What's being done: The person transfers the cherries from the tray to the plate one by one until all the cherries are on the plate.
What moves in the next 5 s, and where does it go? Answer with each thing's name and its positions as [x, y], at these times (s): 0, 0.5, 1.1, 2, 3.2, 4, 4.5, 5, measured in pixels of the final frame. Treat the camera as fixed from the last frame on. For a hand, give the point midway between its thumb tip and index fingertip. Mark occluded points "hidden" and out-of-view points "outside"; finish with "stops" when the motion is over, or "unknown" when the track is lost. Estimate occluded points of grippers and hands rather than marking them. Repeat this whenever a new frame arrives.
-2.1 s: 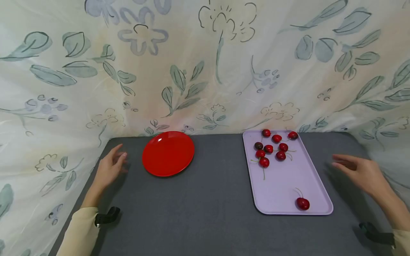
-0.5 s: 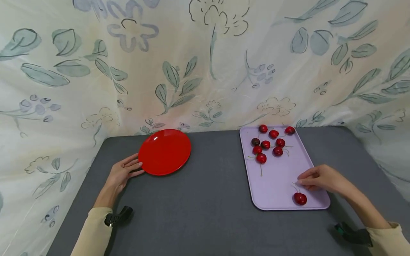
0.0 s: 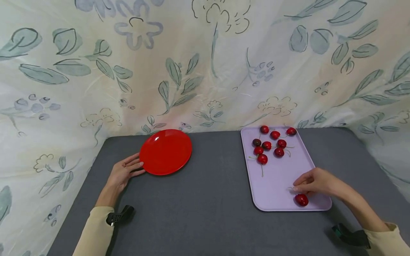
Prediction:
red cherry with stem: [302, 200] [301, 197] [294, 189] [250, 155] [192, 142] [156, 151] stops
right hand: [296, 189] [294, 188] [296, 178] [258, 145] [202, 136] [164, 145] [161, 146] [164, 147]

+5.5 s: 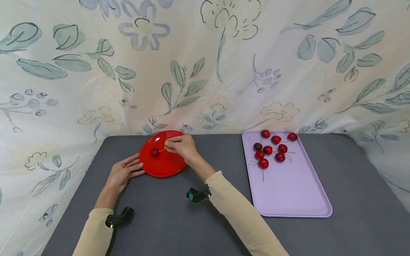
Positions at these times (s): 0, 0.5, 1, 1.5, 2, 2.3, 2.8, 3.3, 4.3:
red cherry with stem: [263, 164] [263, 164] [263, 164] [263, 164] [263, 164] [263, 164] [261, 163] [261, 161] [242, 144]
right hand: [167, 142] [179, 132] [204, 124] [238, 143] [257, 158] [266, 171] [265, 175] [265, 173] [247, 152]

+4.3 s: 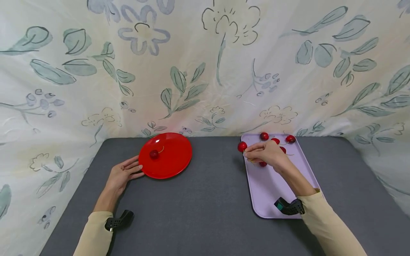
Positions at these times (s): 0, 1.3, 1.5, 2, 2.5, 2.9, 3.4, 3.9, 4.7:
red cherry with stem: [242, 146] [189, 136] [183, 137] [177, 138] [177, 140] [162, 149] stops
right hand: [246, 154] [194, 143] [188, 143] [181, 145] [181, 144] [184, 141] [198, 134] [232, 137] [265, 160]

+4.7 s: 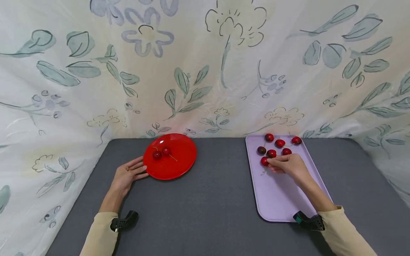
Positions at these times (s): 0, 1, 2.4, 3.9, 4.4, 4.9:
red cherry with stem: [265, 161] [267, 162] [241, 154] [181, 150] [165, 157] [158, 160]
right hand: [271, 162] [269, 173] [248, 162] [186, 159] [169, 164] [163, 166]

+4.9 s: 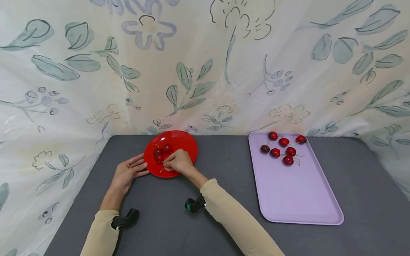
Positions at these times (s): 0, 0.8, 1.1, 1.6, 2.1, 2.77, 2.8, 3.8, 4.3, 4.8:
red cherry with stem: [288, 161] [288, 161] [288, 161] [288, 161] [288, 161] [288, 161] [288, 161] [288, 161] [285, 159] [269, 153]
right hand: [164, 164] [164, 162] [169, 154] [191, 140] [226, 137] [280, 142] [282, 143] [299, 163] [297, 162] [282, 155]

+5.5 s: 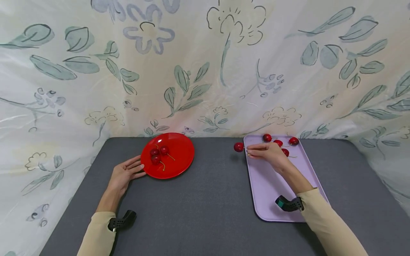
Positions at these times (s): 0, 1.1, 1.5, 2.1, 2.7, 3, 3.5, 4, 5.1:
red cherry with stem: [239, 147] [200, 147] [190, 151] [172, 154] [163, 154] stops
right hand: [250, 150] [211, 151] [201, 154] [181, 156] [171, 155] [171, 155] [176, 150] [201, 136] [282, 135]

